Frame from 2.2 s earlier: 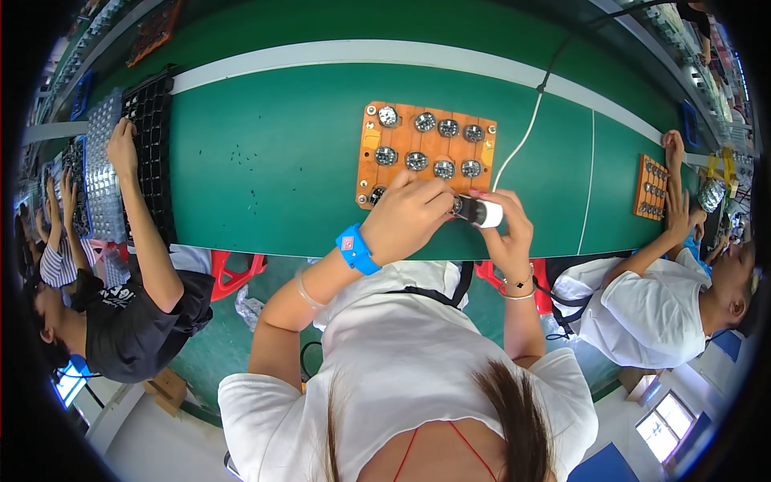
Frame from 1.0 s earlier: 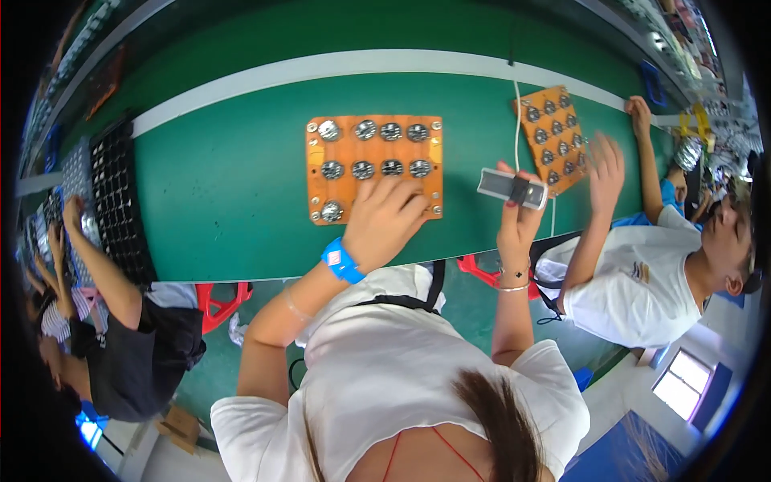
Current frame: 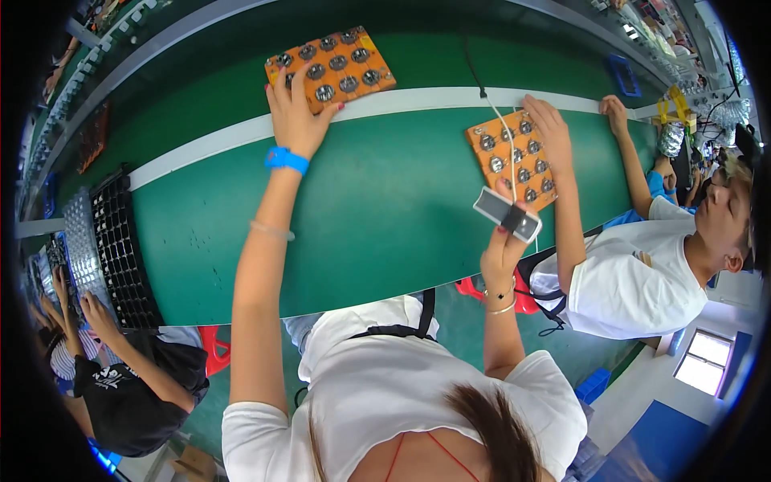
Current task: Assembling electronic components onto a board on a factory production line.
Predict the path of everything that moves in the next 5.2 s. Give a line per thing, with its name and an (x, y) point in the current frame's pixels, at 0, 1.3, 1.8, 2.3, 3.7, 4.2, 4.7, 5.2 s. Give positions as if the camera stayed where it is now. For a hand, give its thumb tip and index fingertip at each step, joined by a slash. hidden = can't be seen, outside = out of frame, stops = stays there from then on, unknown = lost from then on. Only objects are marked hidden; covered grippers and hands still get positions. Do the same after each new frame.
orange component board: (330, 70) (309, 55) stops
orange component board: (514, 161) (396, 183) (348, 201) (356, 209) stops
white corded tester with black tape: (508, 214) (474, 226) (349, 304) (447, 162) (466, 170) (470, 158) (440, 176) (447, 170)
round electronic component: hidden hidden hidden (398, 165) (405, 173) (383, 162) (373, 165) (413, 180)
left hand: (336, 104)/(309, 64) (352, 134)/(359, 130) (383, 141)/(385, 140) (403, 176)/(398, 157) (410, 183)/(414, 149) (390, 171)/(389, 140) (381, 175)/(376, 142) (420, 194)/(418, 153)
right hand: (497, 219)/(512, 204) (468, 235)/(473, 216) (354, 308)/(340, 292) (444, 172)/(448, 149) (441, 166)/(455, 160) (442, 167)/(454, 150) (424, 165)/(436, 163) (450, 172)/(436, 155)

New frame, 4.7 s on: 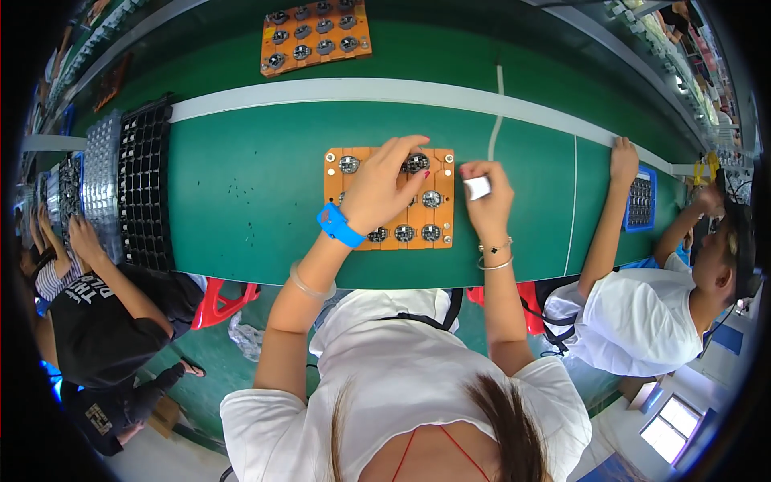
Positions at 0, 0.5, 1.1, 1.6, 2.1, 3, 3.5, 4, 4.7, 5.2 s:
white corded tester with black tape: (477, 188) (486, 186) (508, 189) (458, 205) (493, 215) (476, 238) (440, 246) (451, 211) (471, 182) (440, 169)
round electronic component: (416, 163) (452, 187) (425, 167) stops
left hand: (421, 174)/(424, 140) (454, 202)/(463, 162) (430, 184)/(437, 152) (428, 213)/(432, 192) (426, 227)/(430, 205) (403, 247)/(405, 227) (410, 250)/(410, 226) (401, 213)/(399, 191) (405, 185)/(405, 156) (412, 178)/(413, 149)
right hand: (464, 173)/(476, 174) (489, 189)/(479, 168) (491, 199)/(515, 174) (449, 218)/(462, 192) (476, 227)/(502, 203) (462, 249)/(485, 225) (432, 253)/(444, 230) (445, 224)/(456, 198) (457, 196)/(481, 168) (436, 182)/(448, 153)

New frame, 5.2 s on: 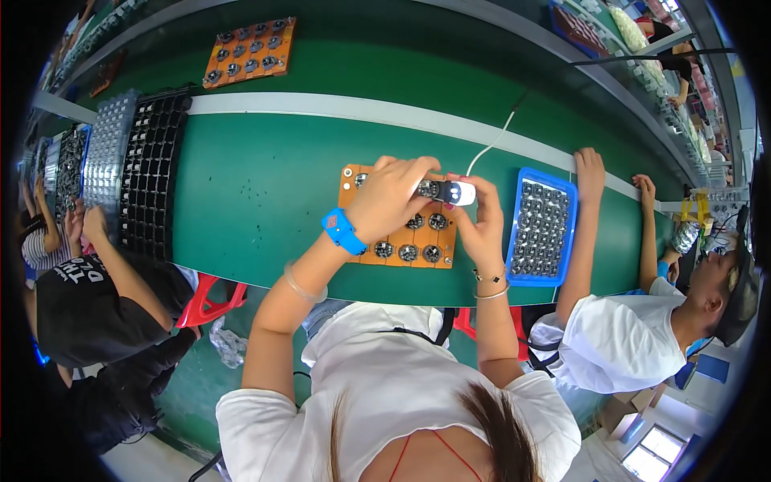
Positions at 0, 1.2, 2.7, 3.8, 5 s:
white corded tester with black tape: (454, 193) (462, 198) (420, 257) (393, 259) (428, 202)
round electronic component: (429, 189) (412, 188) stops
left hand: (430, 199)/(435, 172) (396, 202)/(396, 168) (383, 264)/(385, 244) (369, 265)/(368, 239) (357, 223)/(353, 196)
right hand: (449, 204)/(462, 180) (448, 212)/(473, 188) (422, 264)/(426, 245) (394, 264)/(395, 242) (418, 219)/(433, 191)

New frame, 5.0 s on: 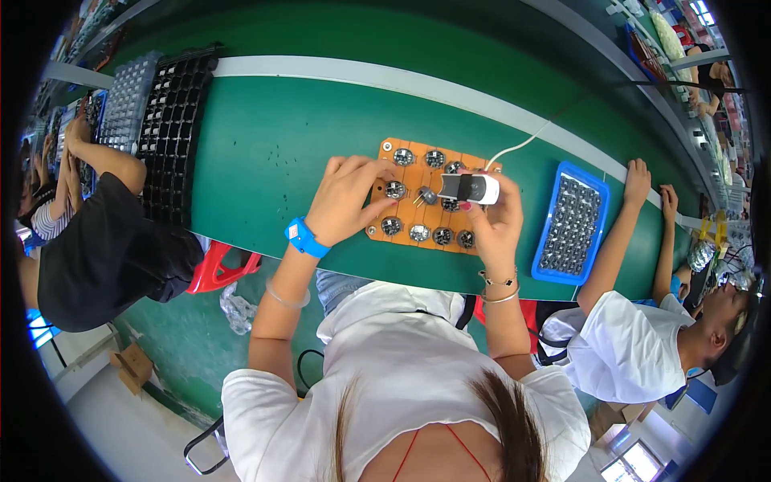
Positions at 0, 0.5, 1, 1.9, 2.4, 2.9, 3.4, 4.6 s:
orange component board: (432, 198) (432, 198) (432, 198) (463, 105) (478, 22) (380, 2) stops
white corded tester with black tape: (470, 188) (449, 167) (496, 175) (605, 197) (549, 171) (592, 232) (573, 218) (510, 199)
blue tray of components: (571, 224) (571, 224) (571, 224) (555, 223) (530, 238) (523, 237) (486, 236) (394, 239)
round electronic component: (404, 157) (420, 166) (394, 155) hidden hidden hidden hidden hidden
left hand: (391, 202)/(391, 173) (415, 177)/(416, 142) (394, 168)/(396, 129) (430, 154)/(432, 97) (445, 47)/(446, 6) (529, 186)/(537, 177) (483, 183)/(486, 169) (455, 216)/(454, 209)
right hand: (457, 204)/(476, 177) (449, 181)/(457, 156) (487, 187)/(509, 167) (602, 204)/(616, 205) (546, 182)/(560, 172) (584, 236)/(597, 230) (566, 223)/(580, 211) (509, 214)/(530, 188)

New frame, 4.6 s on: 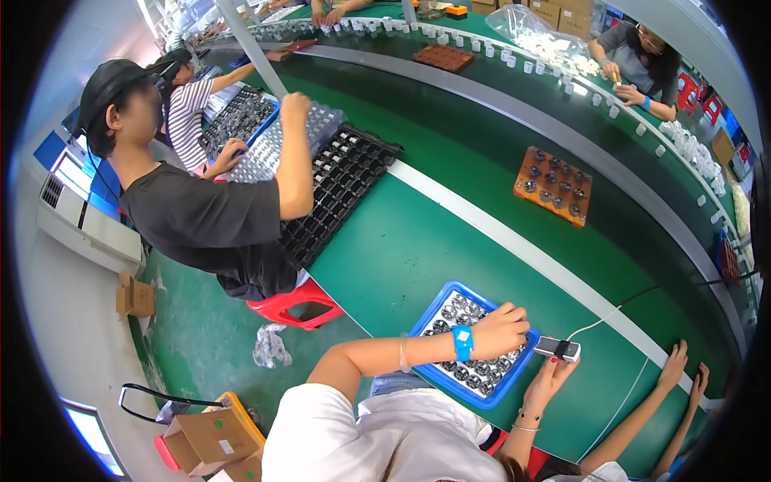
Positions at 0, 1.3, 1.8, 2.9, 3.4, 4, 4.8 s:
white corded tester with black tape: (558, 348) (538, 359) (541, 359) (544, 370) (538, 373) (555, 375) (520, 385)
left hand: (516, 349)/(517, 344) (517, 356)/(522, 350) (520, 354)/(524, 348) (512, 366)/(511, 357) (519, 370)/(513, 364) (507, 364)/(510, 359) (502, 379)/(503, 374)
right hand: (553, 358)/(575, 344) (532, 365)/(547, 350) (535, 365)/(551, 350) (540, 378)/(556, 363) (530, 378)/(543, 364) (546, 382)/(566, 370) (514, 389)/(530, 375)

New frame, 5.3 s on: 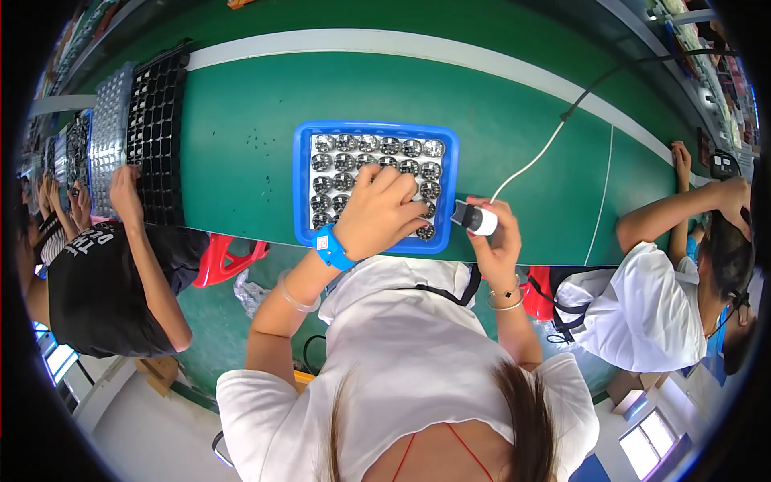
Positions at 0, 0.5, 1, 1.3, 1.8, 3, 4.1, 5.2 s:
white corded tester with black tape: (475, 218) (483, 218) (465, 244) (459, 244) (462, 243) (471, 226) (452, 217) (462, 194)
left hand: (424, 225)/(423, 213) (428, 228)/(424, 220) (420, 242)/(422, 241) (427, 244)/(427, 240) (434, 241)/(432, 237) (404, 244)/(406, 237) (410, 220)/(411, 208) (413, 203)/(410, 191)
right hand: (466, 228)/(480, 206) (472, 231)/(488, 205) (460, 252)/(469, 229) (456, 251)/(464, 229) (457, 249)/(468, 228) (460, 240)/(477, 212) (450, 230)/(458, 202) (456, 207)/(467, 180)

